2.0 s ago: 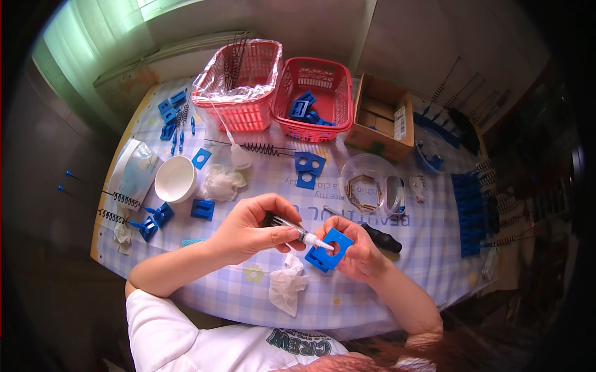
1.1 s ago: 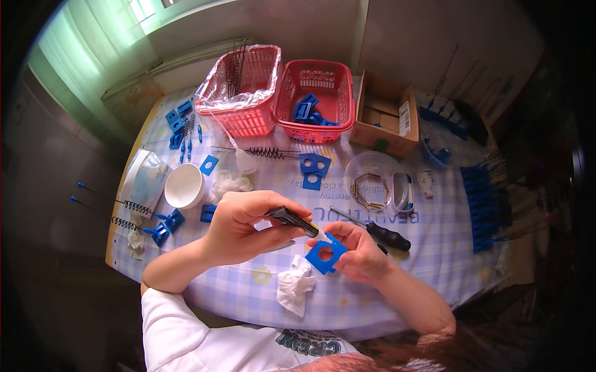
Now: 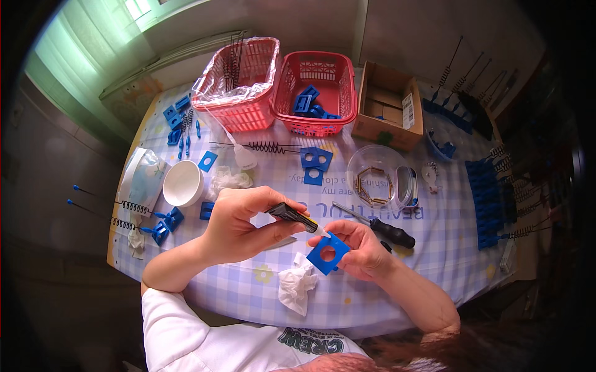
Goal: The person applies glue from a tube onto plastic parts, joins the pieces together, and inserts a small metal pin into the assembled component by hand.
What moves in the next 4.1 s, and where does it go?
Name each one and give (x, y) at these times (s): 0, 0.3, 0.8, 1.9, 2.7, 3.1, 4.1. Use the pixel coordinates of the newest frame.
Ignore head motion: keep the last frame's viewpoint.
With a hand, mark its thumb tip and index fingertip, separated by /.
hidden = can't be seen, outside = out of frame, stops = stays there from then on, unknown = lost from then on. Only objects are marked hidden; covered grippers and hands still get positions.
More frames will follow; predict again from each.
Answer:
black glue tube with white nozzle: (297, 219) (298, 220) (298, 217) (295, 217) (307, 235) (308, 235) (278, 206)
flat blue plate with round hole: (328, 253) (328, 254) (328, 253) (328, 253) (327, 252) (326, 251) (337, 241)
left hand: (297, 228)/(297, 210) (296, 229)/(297, 210) (297, 226)/(297, 210) (294, 227)/(295, 209) (305, 243)/(309, 224) (305, 242)/(309, 226) (279, 211)/(282, 200)
right hand: (343, 263)/(322, 228) (344, 263)/(323, 227) (344, 263)/(323, 229) (343, 264)/(322, 229) (342, 262)/(322, 230) (340, 262)/(322, 231) (350, 252)/(335, 217)

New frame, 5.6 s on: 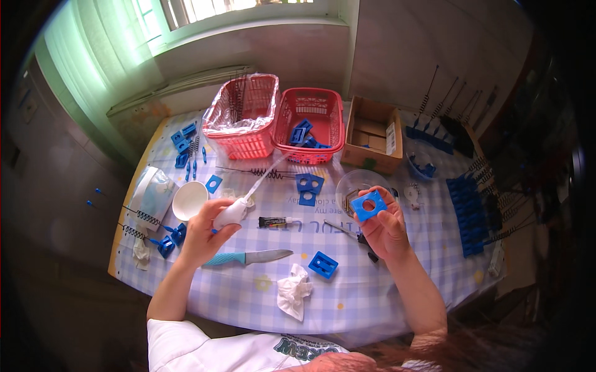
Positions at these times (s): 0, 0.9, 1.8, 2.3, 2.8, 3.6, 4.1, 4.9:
flat blue plate with round hole: (369, 206) (336, 229) (330, 235) stops
white squeeze bottle with long nozzle: (233, 213) (192, 212) (195, 230) (195, 230) (194, 231) (194, 231) (196, 237) (196, 238)
left hand: (236, 226)/(231, 206) (187, 219)/(184, 200) (199, 244)/(190, 221) (200, 244)/(190, 222) (199, 245)/(191, 222) (200, 245)/(190, 223) (202, 253)/(192, 227) (203, 253)/(193, 227)
right hand: (380, 213)/(374, 187) (342, 241)/(343, 212) (336, 249)/(334, 219) stops

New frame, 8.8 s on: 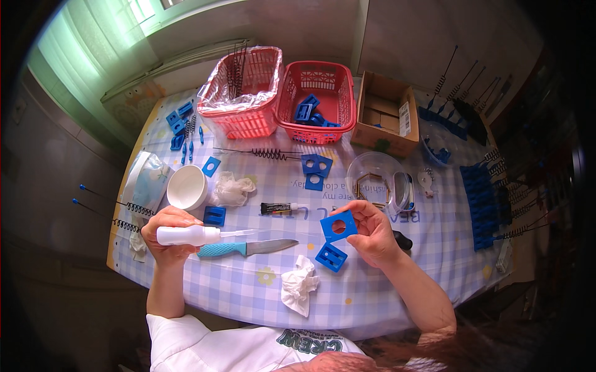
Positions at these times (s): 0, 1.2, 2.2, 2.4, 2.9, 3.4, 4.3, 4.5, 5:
flat blue plate with round hole: hidden (339, 227) (339, 227) (340, 227) (341, 225) (340, 227) (355, 221) (361, 211) (369, 222)
white squeeze bottle with long nozzle: (190, 235) (186, 230) (186, 228) (184, 225) (189, 193) (195, 236) (191, 232) stops
left hand: (202, 250)/(186, 224) (195, 245)/(182, 219) (192, 242)/(181, 216) (189, 241)/(181, 214) (185, 194)/(179, 182) (202, 241)/(196, 228) (215, 248)/(208, 234) (278, 269)/(283, 246) (319, 263)/(332, 239)

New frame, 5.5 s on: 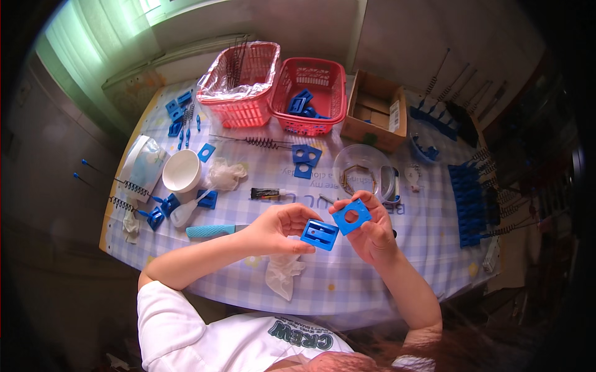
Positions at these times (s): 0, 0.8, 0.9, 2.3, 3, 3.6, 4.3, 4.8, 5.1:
flat blue plate with round hole: (352, 216) (343, 225) (342, 225) (322, 236) (322, 236) (322, 236) (322, 236) (323, 235) (326, 233)
right hand: (365, 225)/(352, 196) (348, 235)/(345, 204) (343, 238)/(344, 207) (331, 245)/(326, 225) (330, 246)/(325, 226) unknown

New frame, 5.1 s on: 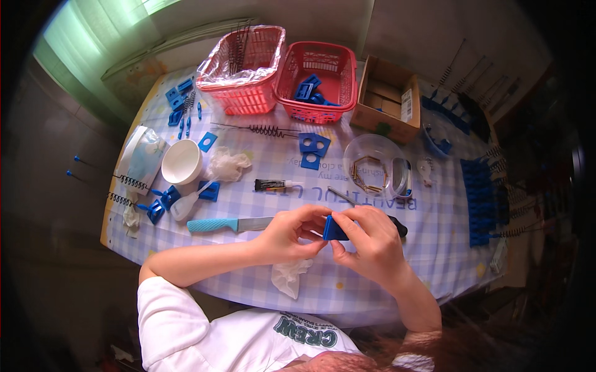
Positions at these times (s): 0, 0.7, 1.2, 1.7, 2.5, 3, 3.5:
left hand: (323, 242)/(332, 215) (324, 240)/(324, 231) (325, 239)/(325, 232) (320, 233)/(320, 227) stops
right hand: (341, 240)/(341, 217) (339, 243)/(339, 221) (338, 243)/(338, 221) (350, 232)/(350, 213) (349, 224)/(350, 224) stops

